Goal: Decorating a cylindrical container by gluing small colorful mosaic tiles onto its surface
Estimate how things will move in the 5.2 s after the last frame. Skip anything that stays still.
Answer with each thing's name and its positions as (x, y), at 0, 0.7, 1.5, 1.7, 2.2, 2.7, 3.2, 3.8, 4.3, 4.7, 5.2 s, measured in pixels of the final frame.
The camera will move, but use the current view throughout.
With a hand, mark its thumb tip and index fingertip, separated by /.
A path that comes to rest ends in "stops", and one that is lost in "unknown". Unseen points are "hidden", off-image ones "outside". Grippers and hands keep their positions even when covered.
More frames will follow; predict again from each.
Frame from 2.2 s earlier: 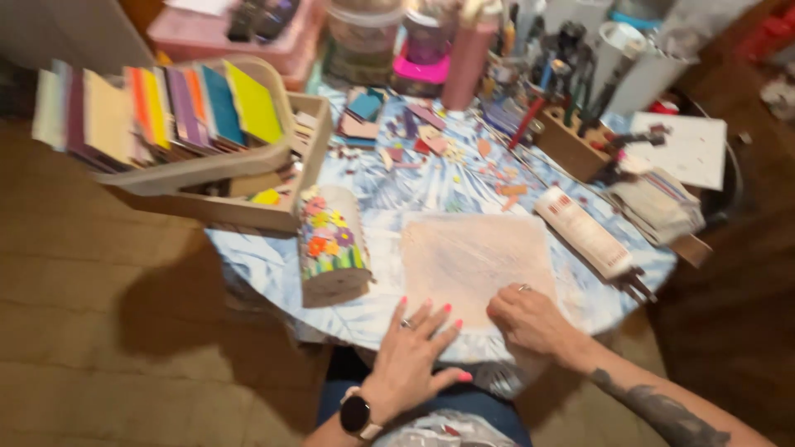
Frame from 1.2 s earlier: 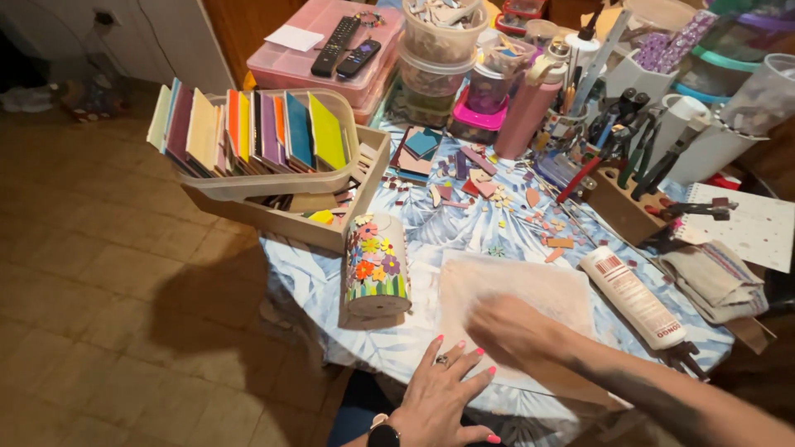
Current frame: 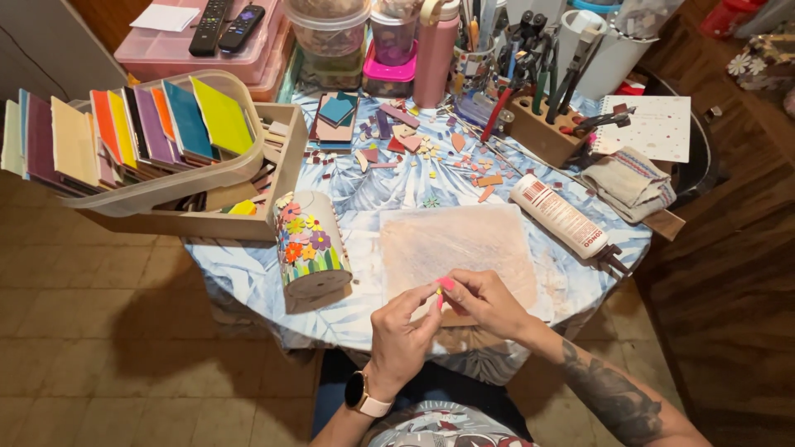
small yellow mosaic tile: (440, 292) hidden hidden hidden (433, 304) hidden hidden hidden (432, 304) (436, 307) (434, 310)
left hand: (436, 303)/(438, 283) (442, 360)/(428, 313) (444, 378)/(427, 314) (449, 365)/(426, 312) (429, 311)/(430, 296) (430, 314)/(436, 301) (428, 353)/(421, 318) (433, 344)/(424, 303) (429, 313)/(432, 295) (433, 315)/(438, 295) (434, 319)/(437, 294)
right hand: (444, 285)/(454, 307) (399, 225)/(406, 227) (414, 281)/(428, 282) (508, 294)/(513, 293) (439, 301)/(439, 321) (441, 306)/(448, 326) (432, 297)/(438, 299) (493, 283)/(493, 282) (439, 308)/(438, 330) (443, 303)/(432, 315) (439, 304)/(437, 320)

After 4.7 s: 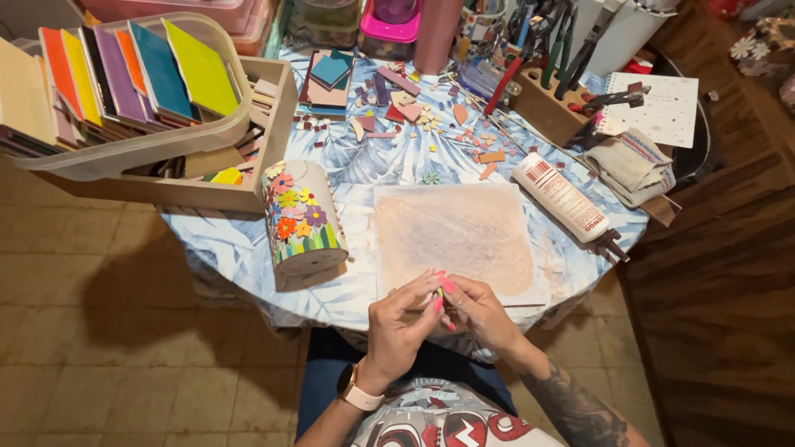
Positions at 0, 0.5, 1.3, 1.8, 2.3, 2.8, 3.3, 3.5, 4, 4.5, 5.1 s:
left hand: (438, 302)/(444, 281) (439, 306)/(443, 279) (447, 354)/(431, 301) (444, 355)/(430, 297) (453, 307)/(455, 269) (450, 301)/(449, 267) (453, 301)/(461, 274) (453, 304)/(460, 282) (430, 329)/(428, 299) (448, 297)/(442, 255) (442, 290)/(446, 268)
right hand: (446, 287)/(433, 299) (443, 289)/(439, 305) (458, 291)/(472, 291) (422, 267)/(433, 268) (457, 281)/(451, 295) (463, 279)/(460, 300) (464, 285)/(461, 307) (455, 289)/(456, 310) (477, 277)/(486, 277) (451, 269)/(450, 285) (451, 278)/(450, 296)

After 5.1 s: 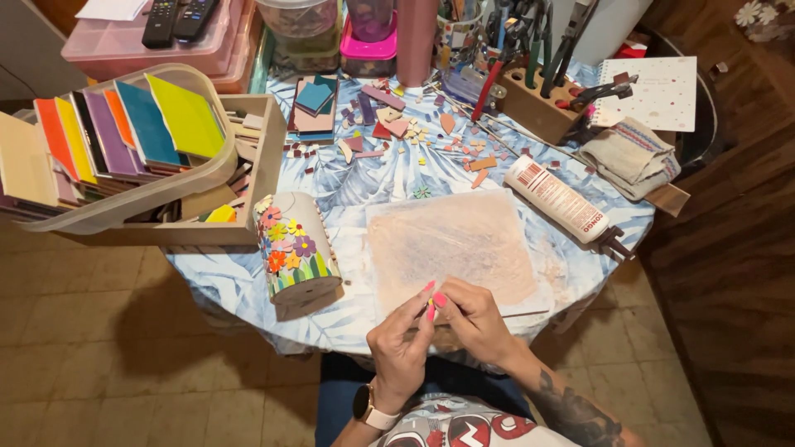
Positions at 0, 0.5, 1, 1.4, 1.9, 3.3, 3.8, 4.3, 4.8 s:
small yellow mosaic tile: (431, 302) (431, 304) hidden hidden hidden (455, 309) (462, 318) (471, 328) (468, 333)
white Congo glue bottle: (559, 201) (559, 201) (559, 201) (559, 201) (559, 201) (559, 201) (555, 194) (648, 259) (658, 267)
left hand: (429, 311)/(432, 289) (429, 317)/(431, 291) (444, 330)/(436, 300) (440, 344)/(430, 315) (432, 303)/(433, 269) (452, 316)/(452, 307) (459, 327)/(450, 313) (469, 330)/(451, 329) (469, 333)/(452, 329)
right hand: (438, 298)/(441, 315) (435, 301)/(436, 322) (465, 291)/(469, 296) (394, 247)/(401, 248) (449, 288)/(455, 306) (466, 312)/(473, 317) (550, 220)/(578, 204) (601, 308)/(651, 235) (610, 308)/(660, 246)

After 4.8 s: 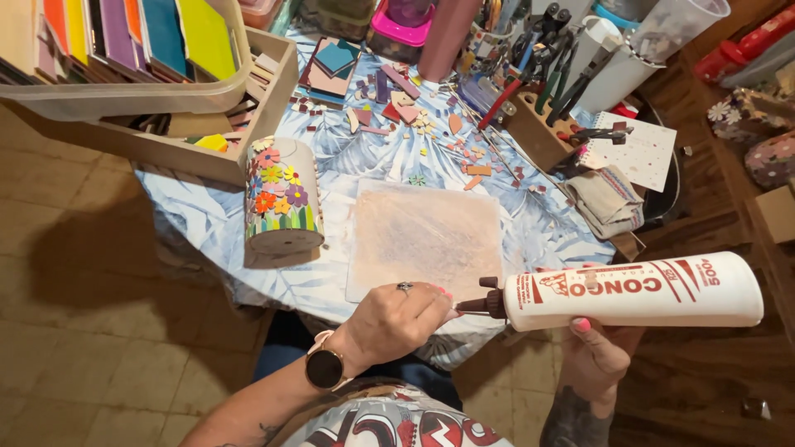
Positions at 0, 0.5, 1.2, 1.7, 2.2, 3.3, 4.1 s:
small yellow mosaic tile: (455, 310) (457, 311) (455, 314) (458, 317) (458, 316) (424, 266) (383, 199)
white Congo glue bottle: (625, 294) (634, 305) (633, 310) (642, 314) (644, 316) (521, 215) (537, 228)
left hand: (456, 311)/(440, 305) (459, 314)/(445, 305) (457, 313)/(444, 309) (456, 318)/(450, 304) (459, 318)/(450, 305) (412, 265)/(434, 272) (378, 212)/(395, 210)
right hand: (580, 319)/(635, 274) (577, 316)/(606, 285) (568, 306)/(599, 276) (569, 305)/(602, 275) (562, 312)/(596, 281) (518, 224)/(533, 196) (396, 196)/(387, 183)

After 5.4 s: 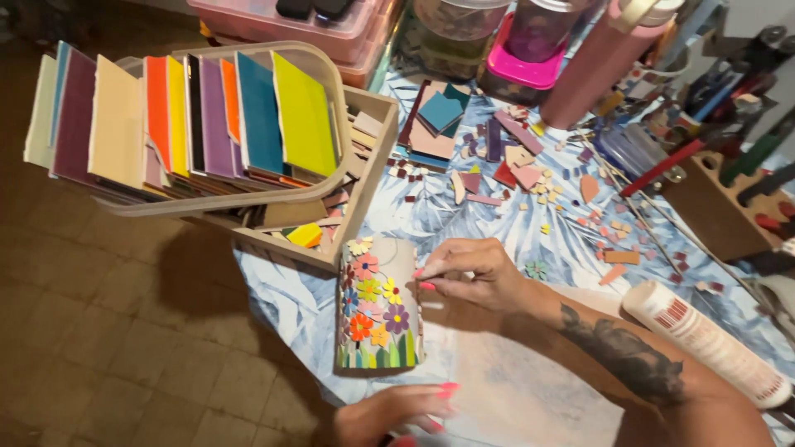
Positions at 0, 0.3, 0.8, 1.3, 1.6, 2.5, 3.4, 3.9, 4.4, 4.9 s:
left hand: (411, 437)/(447, 412) (341, 381)/(363, 345) (342, 357)/(359, 327) (341, 355)/(358, 328) (342, 354)/(359, 327) (347, 349)/(361, 327) (343, 352)/(353, 331) stops
right hand: (431, 286)/(417, 273) (410, 278)/(395, 271) (416, 281)/(394, 275) (405, 281)/(397, 269) (408, 280)/(400, 273) (411, 278)/(400, 275) (412, 277)/(400, 265) (414, 288)/(388, 269) (414, 281)/(394, 259) (415, 290)/(393, 271)

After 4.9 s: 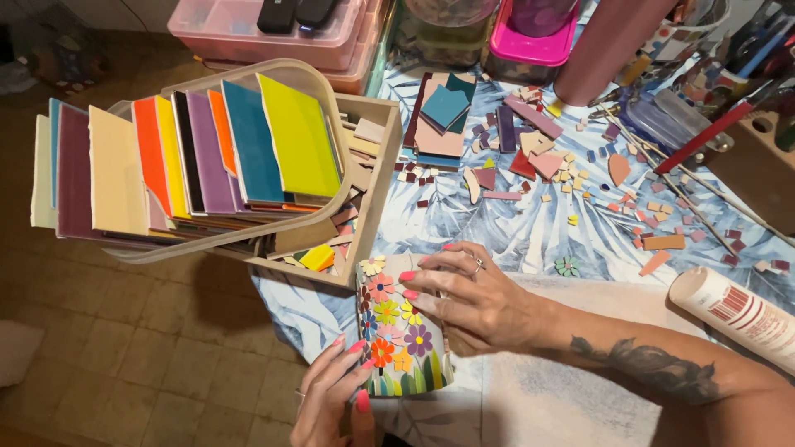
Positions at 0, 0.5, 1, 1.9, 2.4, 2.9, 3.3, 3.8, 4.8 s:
left hand: (358, 394)/(371, 365) (358, 394)/(369, 364) (357, 392)/(370, 366) (355, 397)/(367, 367) (355, 395)/(366, 368) (362, 411)/(375, 375) outside outside outside
right hand: (434, 314)/(408, 297) (443, 312)/(417, 287) (427, 305)/(426, 289) (431, 306)/(426, 294) (431, 314)/(425, 298) (441, 312)/(431, 292) outside outside (569, 224)/(568, 221)

